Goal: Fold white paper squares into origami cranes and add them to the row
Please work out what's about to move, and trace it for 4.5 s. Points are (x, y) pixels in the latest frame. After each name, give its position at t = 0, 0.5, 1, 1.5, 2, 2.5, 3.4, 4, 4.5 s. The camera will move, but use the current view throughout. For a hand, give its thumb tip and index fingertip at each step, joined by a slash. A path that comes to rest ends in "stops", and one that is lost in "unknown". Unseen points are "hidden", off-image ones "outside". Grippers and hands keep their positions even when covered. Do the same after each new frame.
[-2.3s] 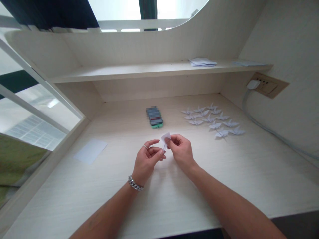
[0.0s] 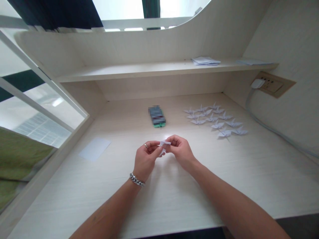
partly folded white origami paper: (164, 145) (163, 150) (163, 150) (162, 144) (162, 151) (163, 150) (162, 153) (160, 148) (163, 149)
left hand: (164, 147)/(161, 144) (163, 148)/(161, 143) (161, 147)/(159, 145) (163, 147)/(162, 150) (161, 148)/(161, 150) (159, 146)/(159, 148) (160, 148)/(160, 151) (158, 146)/(158, 148) (160, 146)/(160, 149)
right hand: (163, 145)/(167, 144) (163, 148)/(164, 147) (164, 147)/(165, 144) (164, 144)/(166, 140) (162, 146)/(162, 148) (164, 146)/(163, 149) (162, 150)/(161, 153) (163, 146)/(163, 150) (164, 143)/(165, 145)

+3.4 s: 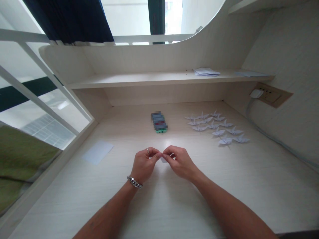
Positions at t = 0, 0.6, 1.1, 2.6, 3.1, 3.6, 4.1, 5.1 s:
partly folded white origami paper: (163, 159) (161, 153) (165, 154) (162, 148) stops
left hand: (162, 153)/(161, 156) (160, 151)/(160, 153) (162, 152)/(162, 154) (162, 150)/(159, 149) stops
right hand: (163, 155)/(162, 158) (165, 151)/(164, 155) (166, 148)/(166, 151) (164, 149)/(167, 148) (166, 148)/(164, 146) (165, 148)/(165, 148) (165, 149)/(163, 147) (161, 154)/(161, 151)

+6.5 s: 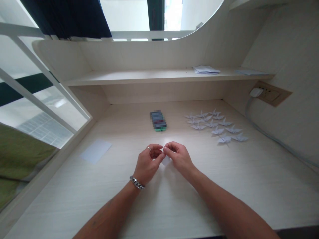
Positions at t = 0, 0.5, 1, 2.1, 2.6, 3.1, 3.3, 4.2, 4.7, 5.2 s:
partly folded white origami paper: (165, 157) (160, 156) (157, 154) (160, 150) (160, 150) (158, 150) (158, 150) (162, 149) (162, 151) (165, 146)
left hand: (166, 154)/(163, 150) (161, 149)/(159, 151) (158, 147)/(155, 150) (160, 148)/(157, 144) (159, 149)/(157, 145) (160, 148)/(159, 146) (160, 149)/(159, 147) (161, 148)/(160, 146) (162, 149)/(160, 147) (163, 151)/(161, 148)
right hand: (163, 148)/(164, 151) (160, 153)/(163, 158) (157, 158)/(161, 164) (162, 151)/(158, 146) (162, 151)/(158, 146) (159, 154)/(156, 146) (158, 156)/(153, 147) (160, 152)/(154, 148) (163, 152)/(156, 149) (165, 146)/(164, 144)

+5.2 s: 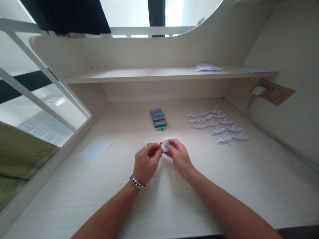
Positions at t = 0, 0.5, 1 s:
left hand: (163, 150)/(162, 147) (166, 154)/(163, 152) (166, 149)/(164, 153)
right hand: (165, 145)/(164, 143) (173, 136)/(173, 138) (166, 142)/(164, 144)

